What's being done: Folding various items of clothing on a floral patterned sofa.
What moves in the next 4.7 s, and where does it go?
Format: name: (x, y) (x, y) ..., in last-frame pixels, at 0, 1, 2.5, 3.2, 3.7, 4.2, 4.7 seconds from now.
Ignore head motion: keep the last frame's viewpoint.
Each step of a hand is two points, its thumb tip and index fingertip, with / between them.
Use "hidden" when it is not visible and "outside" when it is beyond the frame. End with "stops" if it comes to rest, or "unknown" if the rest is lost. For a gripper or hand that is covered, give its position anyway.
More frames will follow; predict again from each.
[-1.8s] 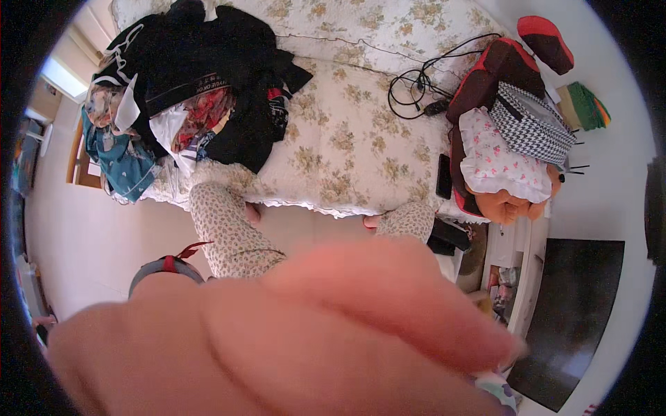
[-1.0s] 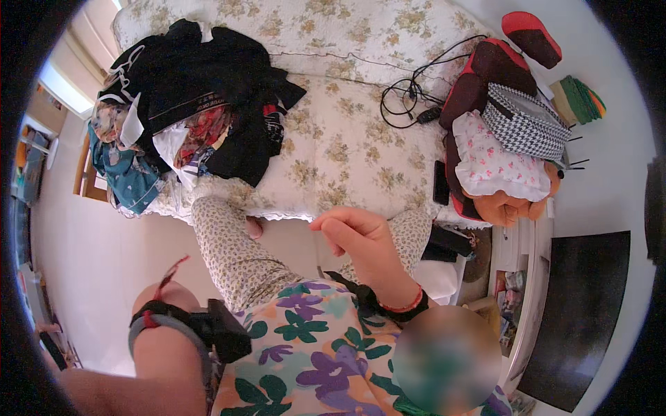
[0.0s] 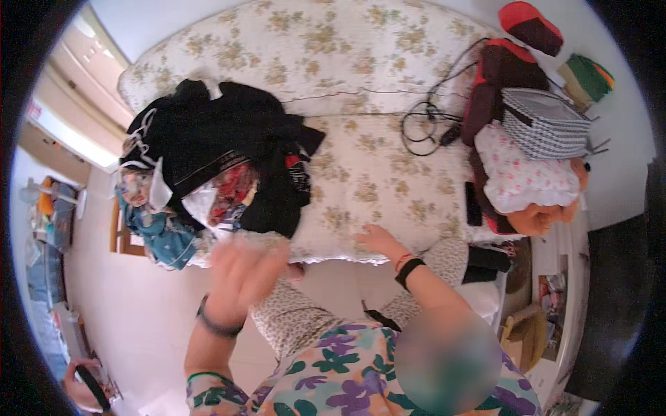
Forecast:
black T-shirt with red and white print: (278, 198) (331, 195) (363, 238) (372, 229) (376, 227) (337, 256) (298, 265)
left hand: (253, 259)/(260, 256) (280, 192)/(287, 204) (342, 267)/(346, 259) (356, 211)/(356, 198) (354, 218)/(355, 212) (282, 240)/(287, 228) (142, 214)/(168, 195)
right hand: (361, 236)/(363, 234) (374, 160)/(370, 163) (370, 251)/(368, 243) (371, 256)/(376, 245) (387, 244)/(390, 235) (370, 244)/(366, 233) (364, 264)/(363, 234)

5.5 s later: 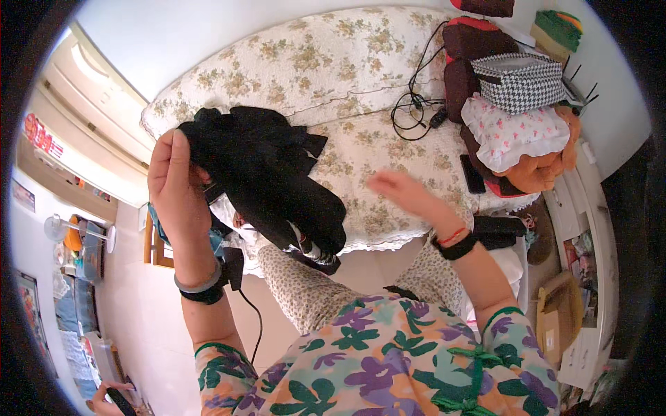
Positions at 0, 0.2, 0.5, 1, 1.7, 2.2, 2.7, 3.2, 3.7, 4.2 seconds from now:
black T-shirt with red and white print: (286, 203) (281, 202) (307, 174) (347, 177) (317, 157) (350, 169) (366, 209) (356, 194) (379, 164) (356, 164)
left hand: (175, 138)/(184, 129) (183, 130)/(193, 119) (170, 145)/(177, 137) (241, 157)/(241, 150) (174, 124)/(180, 119) (261, 130)/(271, 132) (359, 194)/(355, 177) (339, 136)/(327, 128) (305, 195)/(309, 172) (257, 157)/(253, 138)
right hand: (373, 188)/(371, 181) (342, 218)/(341, 201) (419, 117)/(414, 112) (440, 117)/(439, 121) (464, 96)/(465, 88) (417, 104)/(410, 111) (378, 183)/(374, 174) (385, 168)/(381, 130) (439, 120)/(436, 105) (422, 113)/(423, 102)

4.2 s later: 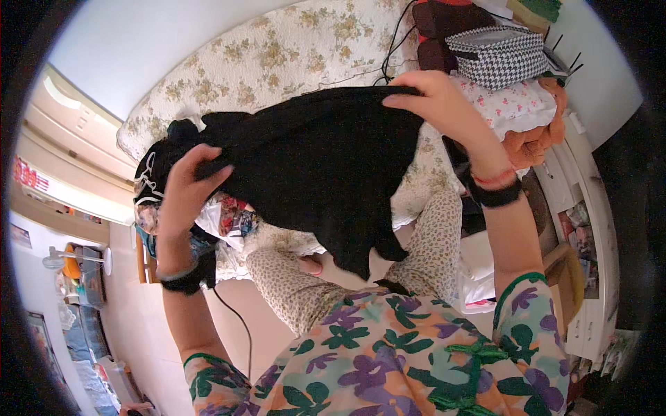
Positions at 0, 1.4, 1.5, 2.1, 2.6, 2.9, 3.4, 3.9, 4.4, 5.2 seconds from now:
black T-shirt with red and white print: (323, 166) (322, 162) (323, 161) (328, 169) (333, 195) (336, 197) (329, 177) (320, 182) (380, 203) (473, 225)
left hand: (222, 172)/(215, 152) (301, 168)/(295, 155) (305, 165)/(298, 151) (312, 217)/(318, 206) (332, 227)/(334, 203) (331, 235)/(338, 213) (337, 203)/(338, 179) (336, 201)/(326, 197) (371, 221)/(373, 212) (261, 222)/(265, 219)
right hand: (391, 103)/(391, 89) (370, 149)/(370, 141) (365, 149)/(365, 139) (368, 205)/(357, 193) (364, 204)/(364, 195) (363, 228)/(349, 208) (354, 194)/(353, 173) (355, 205)/(357, 190) (381, 208)/(371, 213) (484, 199)/(480, 198)

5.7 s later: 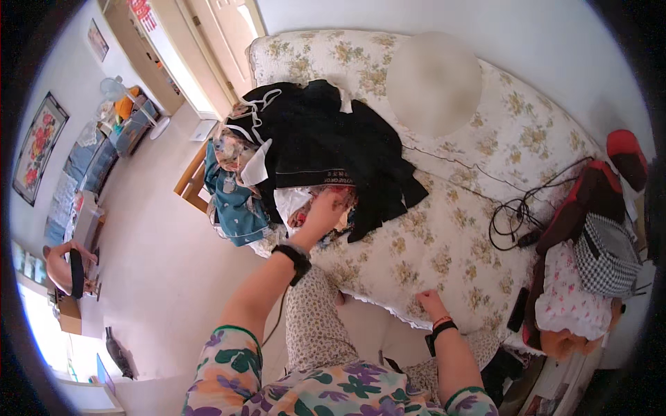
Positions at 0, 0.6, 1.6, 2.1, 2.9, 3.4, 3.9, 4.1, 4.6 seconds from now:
dark gray leggings: (317, 146) (334, 138) (400, 256) (426, 341) (449, 337) (462, 315) (458, 310) (453, 300) (446, 340)
black lacy garment: hidden hidden hidden (390, 250) (339, 190) (340, 256) stops
left hand: (341, 208)/(342, 202) (337, 149)/(337, 143) (365, 243)/(359, 227) (399, 263)/(389, 249) (379, 238)/(375, 210) (458, 277)/(470, 280) (458, 241)/(492, 264) (438, 229)/(475, 242) (425, 323)/(447, 286)
right hand: (416, 294)/(418, 300) (426, 308)/(428, 308) (421, 283)/(423, 270) (458, 392)/(461, 378) (509, 373)/(522, 349) (527, 294)/(534, 269) (454, 328)/(480, 299) (466, 325)/(486, 298) (486, 316)/(482, 304)

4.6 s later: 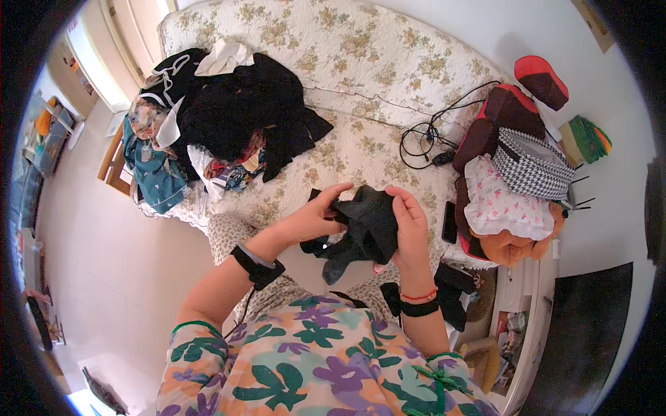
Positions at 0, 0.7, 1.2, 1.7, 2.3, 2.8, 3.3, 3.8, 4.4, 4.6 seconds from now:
dark gray leggings: (362, 227) (355, 219) (358, 172) (369, 159) (362, 173) (366, 159) (358, 185) (347, 143) (380, 73) (372, 74)
left hand: (340, 227)/(350, 189) (344, 202)/(343, 187) (284, 98)/(288, 91) (293, 90)/(307, 75) (281, 111)/(295, 107) (314, 95)/(306, 98) (364, 147)/(360, 139) (335, 73)/(353, 71) outside outside
right hand: (395, 199)/(387, 190) (398, 203)/(398, 197) (437, 170)/(439, 158) (466, 149)/(455, 136) (445, 179)/(446, 160) (441, 143)/(441, 145) (370, 133)/(360, 136) (379, 189)/(361, 191) (475, 137)/(466, 127) (477, 138)/(468, 119)

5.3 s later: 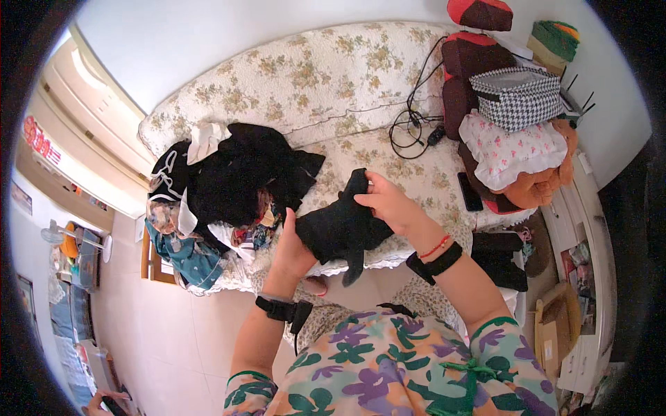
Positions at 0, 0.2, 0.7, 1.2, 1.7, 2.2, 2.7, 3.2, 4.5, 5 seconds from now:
dark gray leggings: (341, 227) (328, 223) (318, 222) (324, 223) (342, 233) (320, 208) (340, 225) (345, 225) (320, 199) (345, 200)
left hand: (293, 206)/(331, 207) (266, 221)/(302, 205) (275, 229)/(297, 206) (289, 250)/(301, 213) (326, 232)/(325, 215) (328, 229)/(319, 196) (332, 220)/(330, 203) (343, 230)/(344, 216) (292, 182)/(303, 171) (286, 218)/(287, 211)
right hand: (355, 198)/(351, 179) (347, 186)/(337, 164) (365, 204)/(361, 196) (365, 218)/(361, 214) (357, 217)/(348, 215) (348, 228)/(347, 216) (350, 217)/(340, 214) (356, 233)/(356, 194) (377, 235)/(372, 217) (408, 199)/(398, 188)

